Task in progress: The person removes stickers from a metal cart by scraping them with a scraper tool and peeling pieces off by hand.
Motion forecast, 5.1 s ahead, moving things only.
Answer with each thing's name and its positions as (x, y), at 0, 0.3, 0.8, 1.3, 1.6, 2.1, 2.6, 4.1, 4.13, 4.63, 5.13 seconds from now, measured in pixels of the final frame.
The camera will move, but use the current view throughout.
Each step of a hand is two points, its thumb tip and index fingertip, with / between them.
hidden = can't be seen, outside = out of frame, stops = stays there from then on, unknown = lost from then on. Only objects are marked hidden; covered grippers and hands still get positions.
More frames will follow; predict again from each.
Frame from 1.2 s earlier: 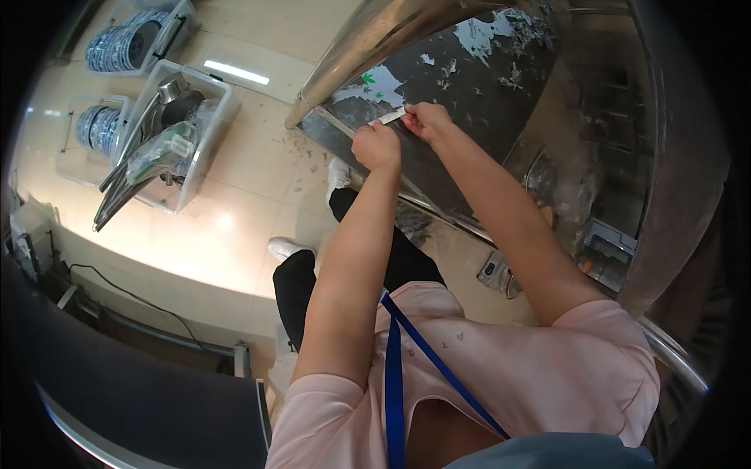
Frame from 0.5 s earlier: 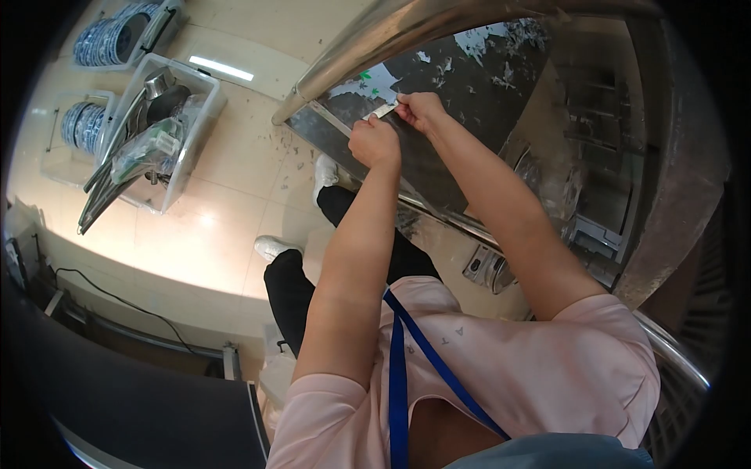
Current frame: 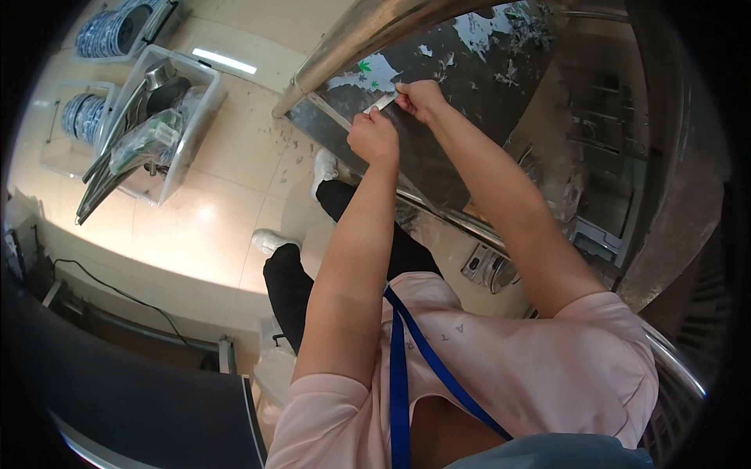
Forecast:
flat metal scraper blade: (381, 103) (385, 103) (382, 100) (381, 100) (392, 107) (392, 114) (394, 114) (397, 126) (397, 128) hidden hidden
small sticker scrap: hidden hidden hidden hidden hidden (385, 85) (384, 87) (430, 96) (428, 105) hidden hidden
left hand: (373, 109)/(373, 123) (372, 109)/(376, 123) (371, 108)/(376, 123) (370, 108)/(373, 123) (376, 112)/(380, 122) (377, 114)/(380, 122) (376, 113)/(380, 121) (384, 127)/(375, 133) (384, 130)/(375, 135) (487, 191)/(488, 188) (577, 387)/(575, 384)
right hand: (394, 86)/(397, 90) (400, 91)/(402, 95) (395, 85)/(397, 90) (393, 84)/(397, 89) (413, 94)/(411, 107) (386, 95)/(387, 85) (390, 86)/(390, 82) (441, 93)/(440, 90) (443, 101)/(441, 98) (495, 204)/(493, 200) (598, 392)/(589, 387)

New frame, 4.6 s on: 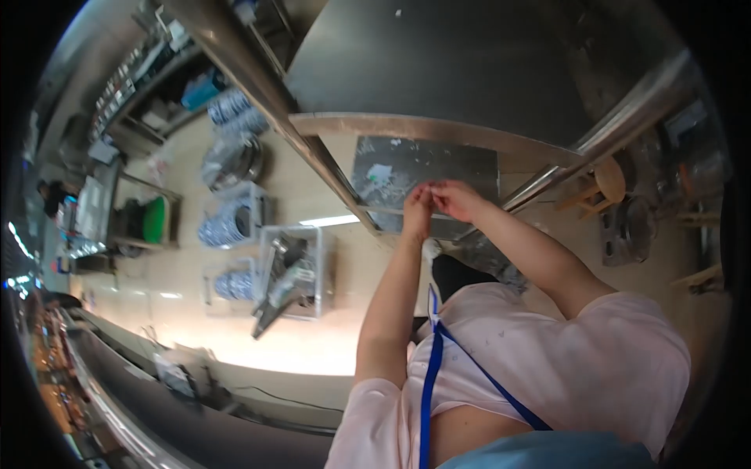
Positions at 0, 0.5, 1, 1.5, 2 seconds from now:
left hand: (425, 186)/(432, 183) (456, 222)/(458, 222) (410, 285)/(383, 273) (459, 181)/(462, 156) (453, 207)/(442, 199)
right hand: (434, 188)/(432, 187) (470, 211)/(464, 214) (503, 222)/(500, 226) (526, 402)/(528, 406) (532, 406)/(534, 403)

